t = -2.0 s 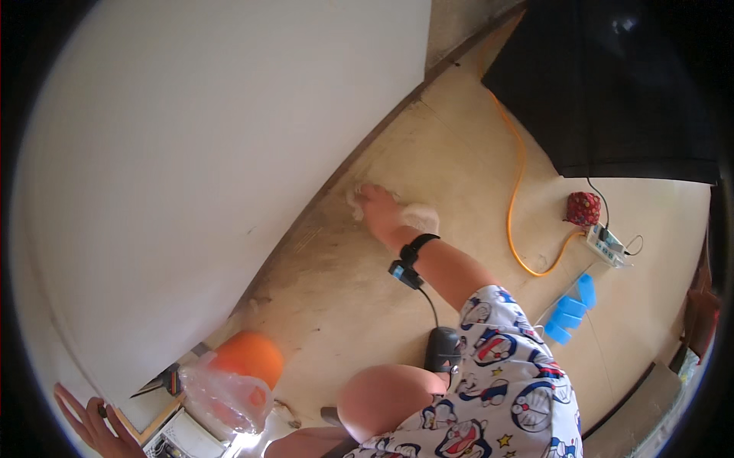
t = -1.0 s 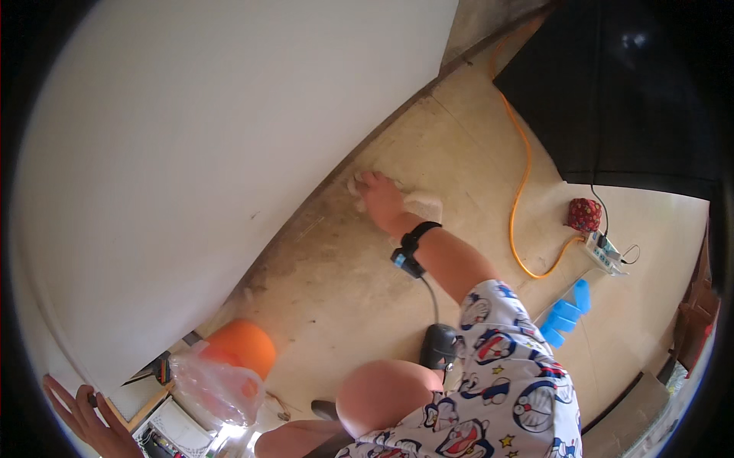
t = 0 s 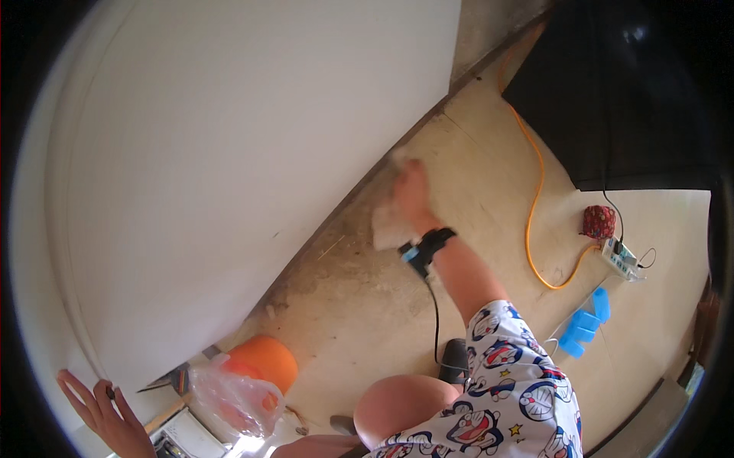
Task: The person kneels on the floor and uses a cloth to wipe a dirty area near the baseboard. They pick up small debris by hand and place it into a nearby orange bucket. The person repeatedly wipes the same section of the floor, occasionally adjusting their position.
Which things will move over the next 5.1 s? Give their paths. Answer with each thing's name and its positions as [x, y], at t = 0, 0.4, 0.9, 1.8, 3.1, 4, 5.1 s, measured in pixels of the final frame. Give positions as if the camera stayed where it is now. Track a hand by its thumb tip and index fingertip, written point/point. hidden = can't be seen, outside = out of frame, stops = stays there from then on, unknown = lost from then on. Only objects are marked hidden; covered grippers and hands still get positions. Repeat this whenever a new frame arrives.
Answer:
dirty white cloth: [390, 212] [368, 210] [411, 199] [392, 195] [361, 246] stops
left hand: [98, 387]/[96, 383] [103, 377]/[102, 376] outside [233, 449]/[232, 444] [243, 444]/[237, 437] outside unknown
right hand: [399, 179]/[398, 165] [359, 208]/[360, 200] [404, 178]/[401, 169] [385, 203]/[372, 195] [412, 320]/[407, 303] unknown

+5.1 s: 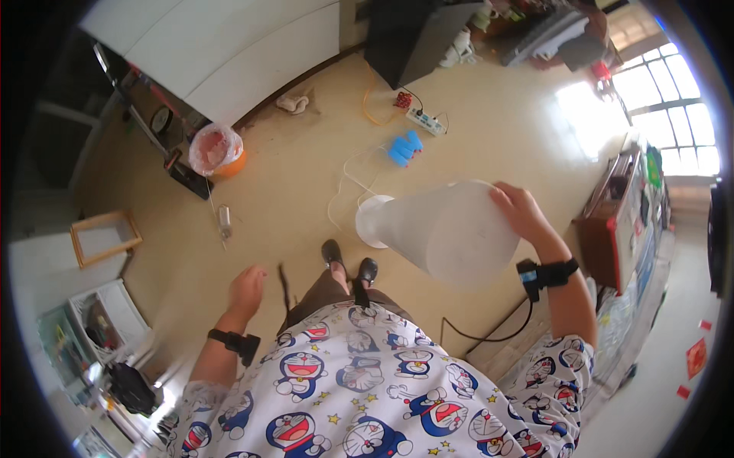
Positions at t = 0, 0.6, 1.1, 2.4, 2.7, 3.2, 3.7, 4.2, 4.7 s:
dirty white cloth: [292, 103] [292, 103] [292, 103] [292, 103] [292, 103] [292, 103] [290, 102] [300, 108] [267, 121]
white tower fan: [434, 229] [494, 222] [542, 227] [509, 231] [509, 231] [509, 231] hidden hidden hidden
left hand: [260, 273]/[263, 273] [303, 281]/[304, 282] [357, 288]/[356, 287] [235, 277]/[237, 270] [217, 244]/[218, 239] [205, 167]/[210, 168] [211, 128]/[215, 129] [227, 137]/[229, 140] [241, 152]/[243, 151]
right hand: [493, 191]/[490, 196] [575, 197]/[568, 206] [618, 216]/[606, 220] [552, 140]/[554, 130] [463, 83]/[462, 76] [311, 90]/[311, 89] [304, 104]/[299, 101] [303, 113]/[294, 108] [261, 132]/[250, 132]

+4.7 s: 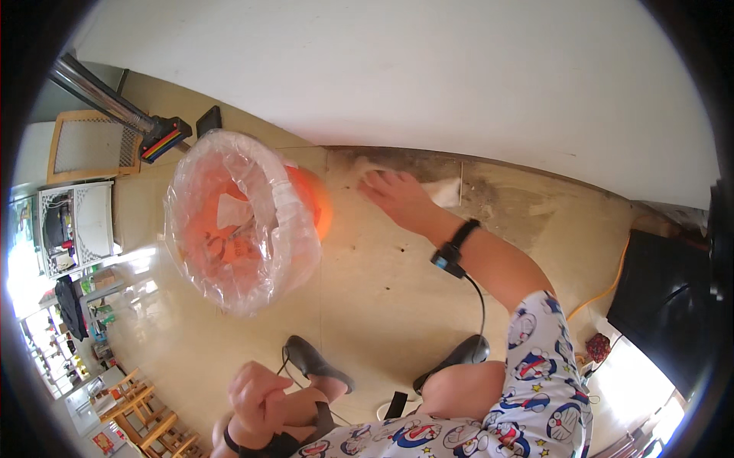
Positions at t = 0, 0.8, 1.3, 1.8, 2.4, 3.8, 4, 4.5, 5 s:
dirty white cloth: [415, 187] [451, 184] [432, 185] [455, 185] [415, 197] [452, 193] [408, 205] [390, 246] [348, 267]
orange bucket with plastic liner: [247, 218] [247, 218] [247, 218] [247, 218] [247, 218] [247, 218] [247, 217] [237, 224] [193, 258]
left hand: [275, 385]/[282, 386] [295, 364]/[300, 361] [294, 383]/[297, 381] [302, 366]/[302, 364] [283, 384]/[286, 381] [263, 353]/[273, 344] [234, 296]/[265, 301] [198, 282]/[212, 266] [164, 334]/[167, 312]
right hand: [383, 203]/[361, 186] [416, 182]/[414, 165] [393, 188]/[386, 173] [426, 184]/[423, 167] [379, 201]/[372, 187] [419, 193]/[419, 177] [375, 210]/[368, 195] [356, 263]/[346, 249] [321, 284]/[312, 275]

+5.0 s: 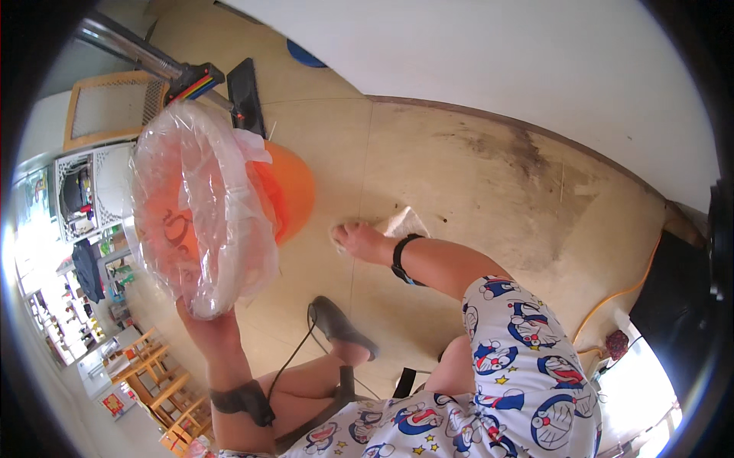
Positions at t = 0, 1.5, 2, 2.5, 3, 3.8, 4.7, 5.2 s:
dirty white cloth: [381, 228] [382, 170] [424, 206] [349, 247] [366, 145] [399, 245] [477, 224] [504, 196]
orange bucket with plastic liner: [218, 208] [183, 230] [182, 227] [173, 243] [173, 233] [195, 224] [241, 210] [291, 186]
left hand: [181, 291]/[185, 267] [162, 322]/[164, 303] [157, 316]/[161, 293] [192, 317]/[166, 313] [173, 315]/[164, 305] [167, 312]/[171, 290] [195, 285]/[201, 260] [244, 254]/[255, 233]
right hand: [352, 243]/[343, 233] [348, 171]/[346, 155] [397, 222]/[378, 212] [328, 265]/[314, 257] [343, 147]/[337, 128] [369, 263]/[351, 248] [452, 227]/[438, 209] [480, 201]/[466, 175]

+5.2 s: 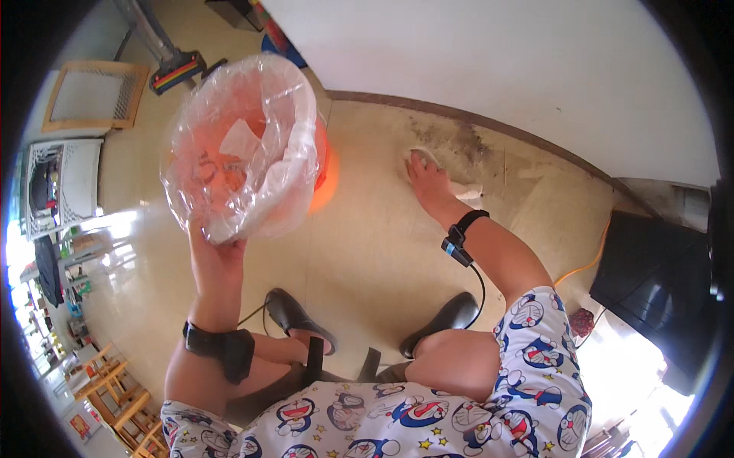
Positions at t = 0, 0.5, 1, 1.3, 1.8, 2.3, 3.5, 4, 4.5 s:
dirty white cloth: [445, 180] [404, 161] [405, 141] [378, 124] [451, 129] [514, 168] [521, 158] [567, 178] [500, 167]
orange bucket with plastic liner: [245, 151] [245, 152] [243, 149] [236, 147] [248, 135] [250, 140] [259, 148] stops
left hand: [196, 208]/[209, 194] [193, 211]/[206, 198] [190, 215]/[200, 202] [184, 211]/[195, 198] [194, 193]/[207, 182] [195, 193]/[210, 184] [305, 278]/[313, 271] [312, 275]/[318, 271] [315, 270]/[321, 265]
right hand: [422, 187]/[408, 162] [375, 157]/[368, 133] [380, 137]/[379, 120] [352, 129]/[351, 113] [453, 139]/[463, 127] [523, 145]/[523, 135] [524, 151]/[527, 136] [556, 174]/[565, 170] [500, 171]/[503, 154]

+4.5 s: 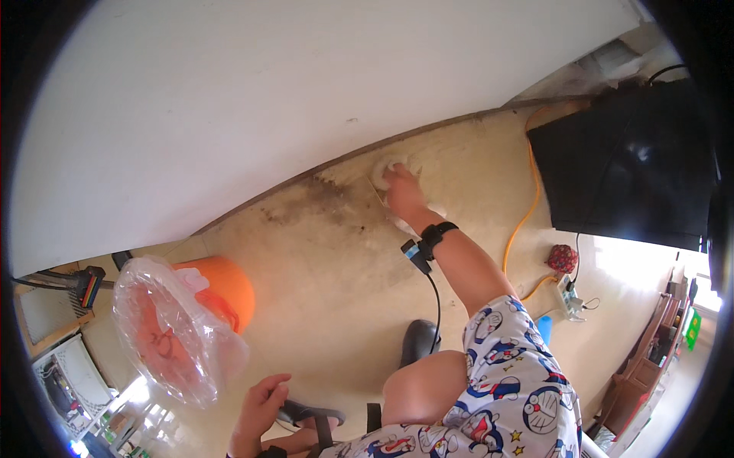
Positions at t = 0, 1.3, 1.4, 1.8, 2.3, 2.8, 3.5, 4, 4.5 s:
dirty white cloth: [395, 183] [407, 186] [410, 176] [425, 234] [422, 176] [422, 260] [405, 161] [429, 264] [412, 150]
left hand: [284, 387]/[288, 378] [273, 386]/[275, 376] [272, 387]/[274, 376] [271, 383]/[273, 371] [277, 386]/[277, 374] [279, 377]/[280, 364] [282, 391]/[280, 377] [281, 388]/[280, 373] [286, 387]/[284, 372]
right hand: [396, 187]/[391, 169] [410, 195]/[406, 179] [410, 183]/[406, 166] [422, 240]/[418, 228] [426, 181]/[420, 169] [419, 264]/[413, 257] [410, 165]/[406, 155] [428, 272]/[421, 261] [413, 154]/[411, 142]

